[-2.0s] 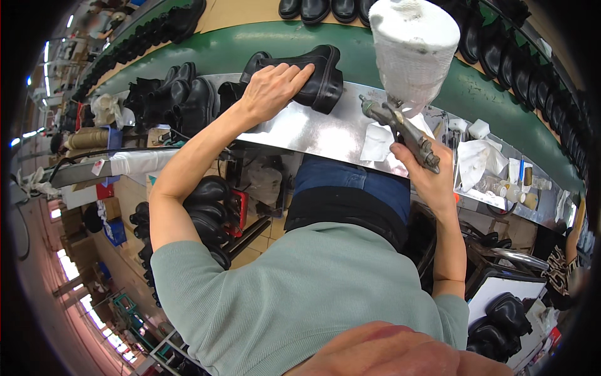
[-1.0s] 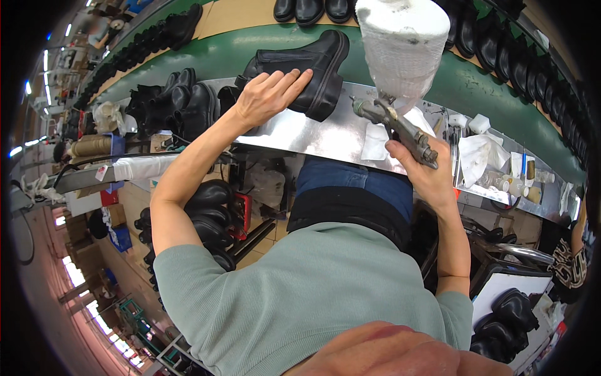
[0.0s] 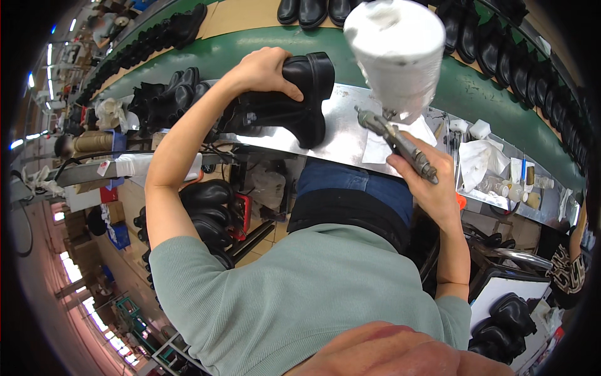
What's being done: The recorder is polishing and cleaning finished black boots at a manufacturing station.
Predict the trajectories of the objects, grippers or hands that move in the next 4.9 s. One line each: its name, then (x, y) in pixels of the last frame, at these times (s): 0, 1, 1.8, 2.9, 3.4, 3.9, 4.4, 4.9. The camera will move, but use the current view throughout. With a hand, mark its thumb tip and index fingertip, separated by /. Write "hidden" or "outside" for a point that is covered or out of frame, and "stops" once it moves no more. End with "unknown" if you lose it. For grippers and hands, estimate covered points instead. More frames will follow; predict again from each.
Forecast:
spray gun with white cup: (396, 97) (399, 103) (429, 104) (549, 178) (532, 161) (541, 164) (525, 159) (526, 160)
black zippered ankle boot: (286, 99) (281, 96) (284, 90) (235, 99) stops
left hand: (294, 95)/(287, 65) (268, 74)/(258, 68) (276, 118)/(291, 105) (218, 136)/(235, 121) (209, 144)/(232, 123) stops
right hand: (389, 161)/(396, 135) (398, 166)/(404, 142) (414, 159)/(414, 150) (532, 186)/(533, 189) (518, 178)/(521, 180) (524, 179)/(525, 181) (512, 176)/(513, 178) (512, 172)/(512, 173)

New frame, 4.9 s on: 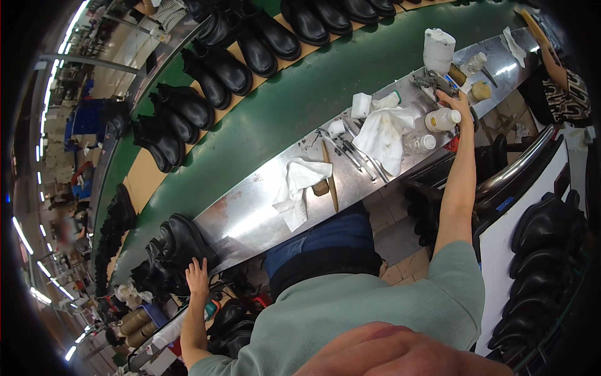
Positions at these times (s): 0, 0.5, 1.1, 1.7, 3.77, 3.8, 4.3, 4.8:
black Chelsea boot: (165, 140) (165, 140) (165, 140) (180, 142) (257, 190) (258, 187) (253, 182) (209, 194)
black Chelsea boot: (152, 149) (152, 149) (152, 149) (171, 156) (248, 165) (248, 161) (238, 152) (234, 199)
left hand: (202, 280)/(203, 258) (206, 274)/(205, 256) (221, 246)/(214, 233) (156, 127)/(148, 130) (195, 225)/(222, 206) (192, 225)/(219, 205) (184, 225)/(211, 202) (202, 207)/(217, 192)
right hand: (437, 91)/(440, 90) (444, 106)/(454, 102) (436, 81)/(450, 68) (256, 150)/(251, 133) (260, 173)/(268, 186) (259, 170)/(266, 184) (258, 162)/(264, 174) (234, 167)/(241, 178)

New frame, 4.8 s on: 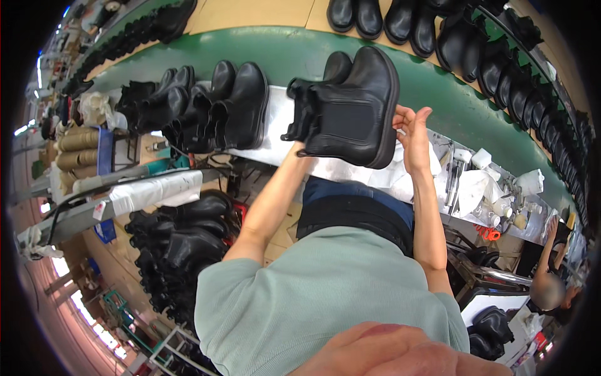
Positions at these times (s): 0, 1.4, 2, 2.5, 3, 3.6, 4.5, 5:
black Chelsea boot: (324, 83) (337, 106) (340, 56) (341, 62) (313, 103) (313, 69) (307, 99) (249, 33)
black Chelsea boot: (352, 113) (401, 116) (383, 53) (381, 62) (364, 102) (404, 69) (338, 112) (276, 38)
left hand: (320, 88)/(344, 92) (333, 106)/(336, 99) (317, 75)/(341, 76) (314, 82)/(335, 84) (324, 142)/(295, 110) (285, 108)/(300, 99) (318, 133)/(302, 123) (237, 43)/(227, 44)
right hand: (427, 109)/(390, 110) (418, 110)/(398, 108) (411, 82)/(396, 79) (405, 88)/(391, 89) (353, 142)/(387, 100) (448, 113)/(406, 88) (339, 168)/(347, 132) (381, 122)/(382, 103)

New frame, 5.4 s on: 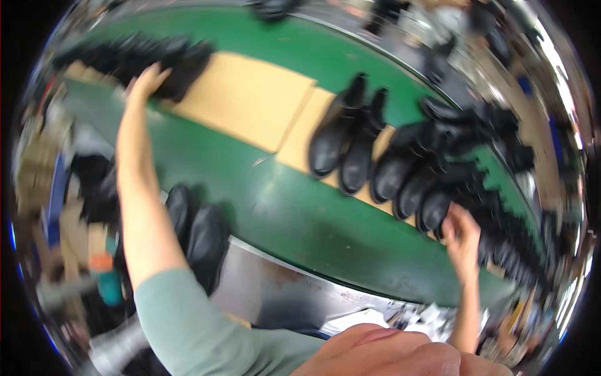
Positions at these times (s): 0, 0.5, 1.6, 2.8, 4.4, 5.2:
black Chelsea boot: (465, 137) (448, 136) (287, 275) (295, 247) (285, 258) (308, 273)
black Chelsea boot: (452, 114) (440, 108) (325, 290) (307, 284) (364, 314) (356, 277)
left hand: (173, 72)/(164, 65) (165, 81)/(160, 62) (270, 275)/(259, 255) (288, 289)/(305, 281) (314, 287)/(311, 268) (283, 308)/(299, 277)
right hand: (447, 219)/(451, 204) (470, 124)/(470, 115) (309, 312)/(315, 311) (370, 317)/(348, 291) (338, 340)/(337, 312) (375, 280)/(357, 268)

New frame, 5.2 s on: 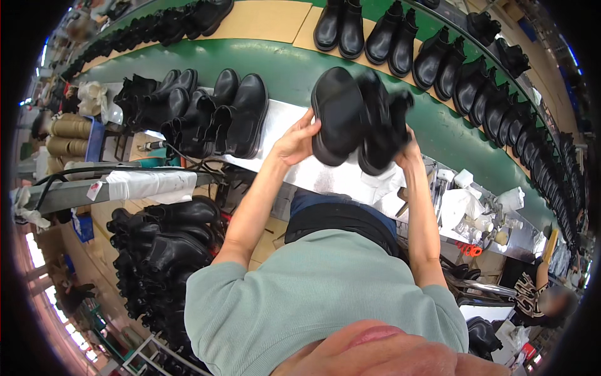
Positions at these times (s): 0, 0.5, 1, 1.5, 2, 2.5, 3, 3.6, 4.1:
black Chelsea boot: (338, 115) (337, 80) (317, 108) (361, 117) (385, 133) (394, 133) (394, 130) (382, 126) (387, 134)
black Chelsea boot: (381, 122) (372, 86) (373, 85) (313, 117) stops
white cleaning cloth: (457, 208) (457, 208) (457, 208) (457, 208) (449, 211) (449, 267) (490, 241) (496, 230) (477, 229)
left hand: (318, 120)/(330, 105) (313, 92)/(333, 98) (296, 119)/(312, 116) (363, 148)/(338, 106) (373, 163)/(365, 118) (382, 161)/(376, 115) (380, 165)/(379, 121) (378, 156)/(357, 121) (380, 170)/(361, 132)
right hand: (396, 111)/(380, 113) (391, 103)/(380, 105) (391, 107)/(380, 109) (378, 151)/(370, 147) (470, 203)/(472, 197) (464, 261)/(463, 254) (492, 225)/(495, 216) (490, 214)/(493, 216) (471, 204)/(470, 186)

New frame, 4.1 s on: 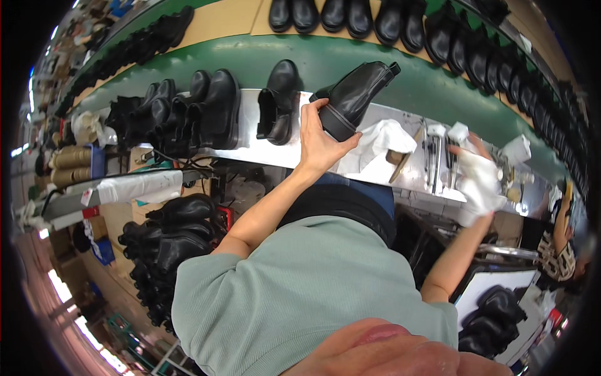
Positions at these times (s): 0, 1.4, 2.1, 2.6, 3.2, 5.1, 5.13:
black Chelsea boot: (353, 97) (361, 110) (338, 92) (326, 86) (313, 85) (182, 11) (180, 13)
black Chelsea boot: (279, 102) (279, 102) (279, 102) (279, 102) (279, 102) (209, 32) (206, 32)
white cleaning cloth: (479, 185) (397, 167) (378, 137) (376, 133) (361, 125) (430, 81) (430, 81)
left hand: (354, 136)/(326, 100) (370, 159)/(335, 102) (325, 135)/(330, 105) (311, 132)/(322, 106) (319, 140)/(304, 96) (194, 27)/(185, 33) (188, 26)/(178, 32)
right hand: (467, 158)/(464, 139) (378, 143)/(376, 139) (348, 117)/(346, 101) (345, 113)/(346, 105) (335, 104)/(336, 95) (373, 151)/(377, 139) (372, 148)/(374, 137)

